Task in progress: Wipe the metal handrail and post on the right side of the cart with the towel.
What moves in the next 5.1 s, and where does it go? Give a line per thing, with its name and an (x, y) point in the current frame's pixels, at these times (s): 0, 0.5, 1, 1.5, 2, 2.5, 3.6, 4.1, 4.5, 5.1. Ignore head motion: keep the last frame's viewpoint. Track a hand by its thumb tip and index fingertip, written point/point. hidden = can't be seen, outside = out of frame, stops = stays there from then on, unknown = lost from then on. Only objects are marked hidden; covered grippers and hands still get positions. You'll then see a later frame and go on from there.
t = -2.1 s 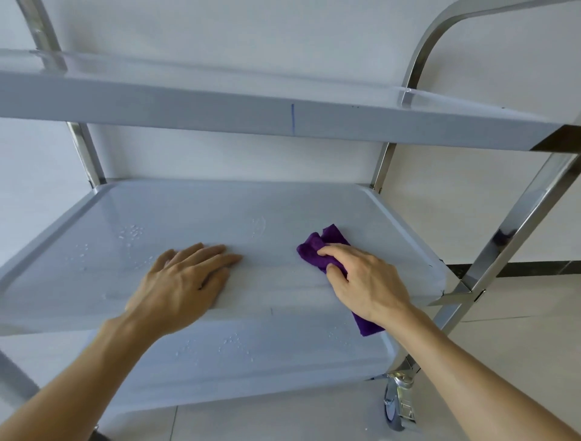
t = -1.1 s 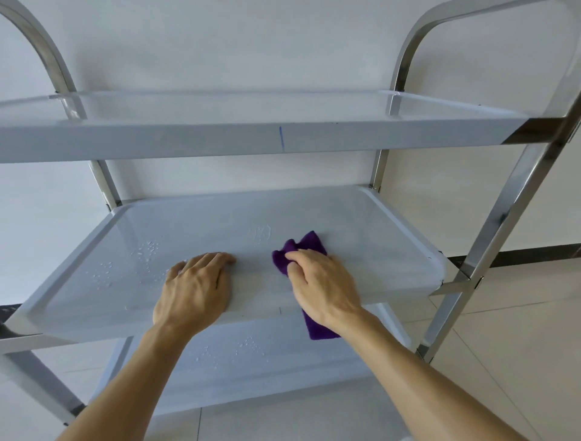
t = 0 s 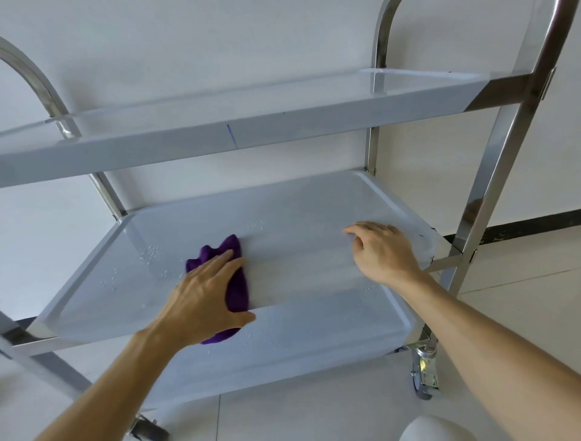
purple towel: (220, 286) (195, 292) (256, 296) (205, 298) (262, 284) (183, 282) (278, 232) (217, 212) (307, 205) (341, 199)
left hand: (255, 319)/(242, 259) (237, 317)/(222, 266) (298, 329)/(279, 275) (236, 330)/(230, 268) (297, 315)/(283, 260) (217, 263)/(191, 254) (300, 225)/(288, 216) (234, 203)/(220, 206) (318, 197)/(316, 188) (352, 192)/(351, 184)
right hand: (360, 236)/(347, 229) (268, 249)/(263, 235) (322, 254)/(313, 237) (353, 248)/(343, 229) (354, 242)/(344, 225) (351, 243)/(344, 224) (355, 236)/(365, 215) (352, 235)/(361, 214) (356, 234)/(362, 213) (357, 232)/(364, 213)

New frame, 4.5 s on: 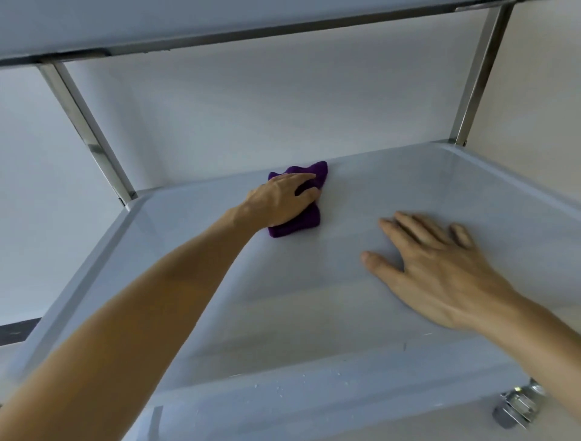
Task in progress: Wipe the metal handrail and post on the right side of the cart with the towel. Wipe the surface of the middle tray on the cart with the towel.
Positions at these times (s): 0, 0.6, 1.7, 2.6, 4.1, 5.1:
purple towel: (297, 198) (345, 191) (217, 305) (515, 366) outside outside
left hand: (313, 188)/(311, 175) (362, 182)/(359, 170) (235, 277)/(242, 238) (299, 299)/(326, 287) (574, 380)/(566, 366) outside
right hand: (372, 252)/(378, 213) (372, 247)/(380, 213) (425, 230)/(401, 223) (523, 399)/(471, 341) unknown

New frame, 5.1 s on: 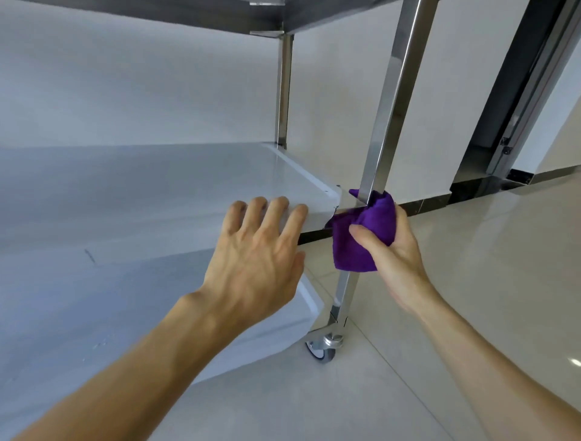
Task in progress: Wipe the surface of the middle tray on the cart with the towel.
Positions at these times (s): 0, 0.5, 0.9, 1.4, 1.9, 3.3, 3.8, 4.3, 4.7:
purple towel: (361, 232) (337, 312) (348, 260) (343, 333) (301, 327) (183, 371) (189, 370) (109, 387) (41, 412)
left hand: (293, 250)/(291, 209) (287, 276)/(312, 243) (266, 319)/(273, 293) (248, 335)/(257, 314) (209, 346)/(221, 321) (127, 373)/(148, 359) (208, 395)/(192, 349) (113, 434)/(126, 356) (68, 440)/(73, 360)
right hand: (352, 227)/(370, 196) (327, 309)/(342, 285) (340, 255)/(360, 238) (331, 341)/(350, 303) (304, 353)/(287, 313) (162, 420)/(165, 331) (228, 389)/(221, 322) (235, 357)/(216, 314) (175, 389)/(174, 320)

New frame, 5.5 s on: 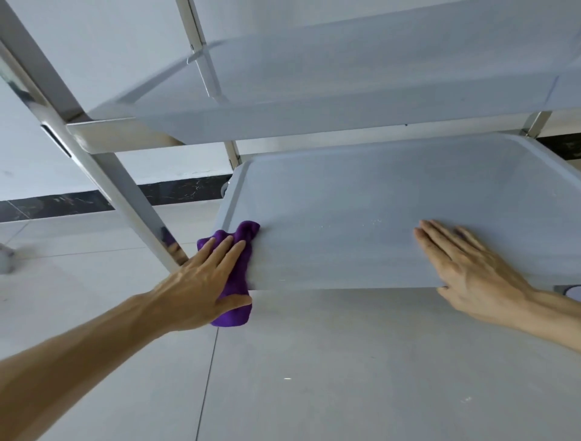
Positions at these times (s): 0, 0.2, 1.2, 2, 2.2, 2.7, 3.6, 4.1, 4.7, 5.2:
purple towel: (230, 273) (236, 282) (357, 268) (357, 247) (356, 248) (332, 206) (384, 171) (339, 222) (359, 245) (475, 205)
left hand: (252, 296)/(241, 236) (260, 300)/(248, 243) (381, 246)/(377, 218) (386, 230)/(383, 206) (336, 214)/(331, 200) (267, 235)/(263, 221) (268, 233)/(267, 218) (268, 235)/(266, 223) (272, 235)/(269, 227) (400, 228)/(391, 202)
right hand: (460, 308)/(434, 241) (478, 321)/(442, 250) (483, 327)/(434, 263) (468, 324)/(424, 266) (419, 314)/(417, 268) (311, 211)/(317, 187) (367, 169)/(371, 157) (344, 237)/(327, 214) (366, 263)/(345, 235) (481, 216)/(464, 192)

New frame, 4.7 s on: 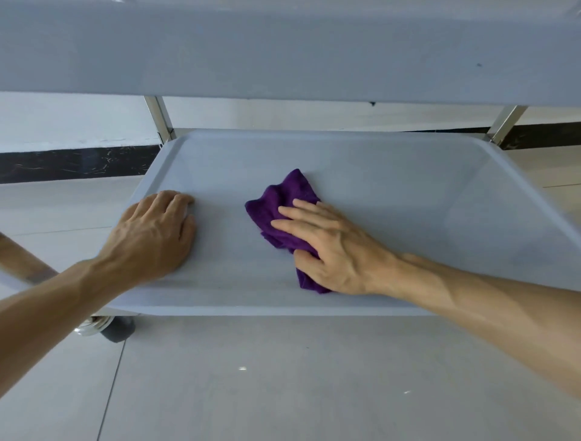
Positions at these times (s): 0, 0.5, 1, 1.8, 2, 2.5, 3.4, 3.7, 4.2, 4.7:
purple towel: (293, 227) (409, 188) (451, 185) (417, 151) (465, 157) (382, 172) (432, 177) (398, 204) (287, 232) (281, 234)
left hand: (188, 216)/(187, 207) (336, 209)/(328, 181) (351, 212)/(340, 194) (342, 207)/(338, 190) (342, 206)/(338, 190) (339, 205)/(337, 184) (369, 207)/(364, 186) (361, 181)/(361, 189) (263, 194)/(260, 173) (300, 234)/(304, 201)
right hand: (297, 248)/(276, 216) (414, 198)/(400, 173) (473, 200)/(445, 180) (417, 149)/(404, 144) (462, 154)/(454, 147) (385, 179)/(371, 160) (443, 183)/(425, 168) (412, 197)/(388, 173) (369, 208)/(363, 188) (349, 235)/(346, 210)

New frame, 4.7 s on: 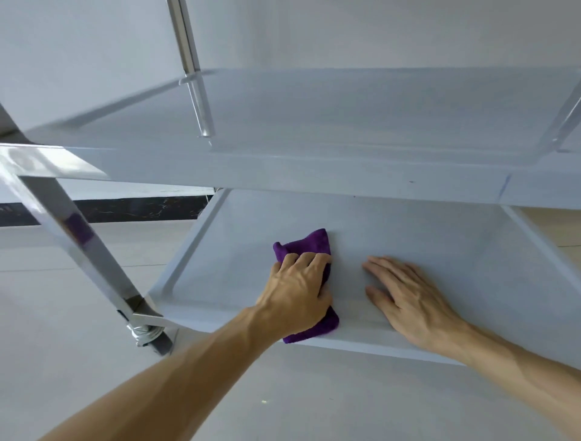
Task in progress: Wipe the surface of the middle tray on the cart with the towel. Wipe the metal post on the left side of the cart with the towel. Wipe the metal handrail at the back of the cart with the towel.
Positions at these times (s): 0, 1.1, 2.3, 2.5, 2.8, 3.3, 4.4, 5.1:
purple towel: (306, 284) outside (106, 260) (119, 308) (79, 339) (130, 282) hidden hidden
left hand: (323, 286)/(328, 256) outside (119, 234)/(89, 211) (137, 277)/(119, 253) (116, 291)/(98, 282) (157, 191)/(160, 184) unknown
right hand: (369, 288)/(366, 264) (209, 313)/(204, 280) (216, 323)/(210, 268) (217, 320)/(212, 268) (209, 314)/(211, 269) (149, 300)/(159, 230) unknown

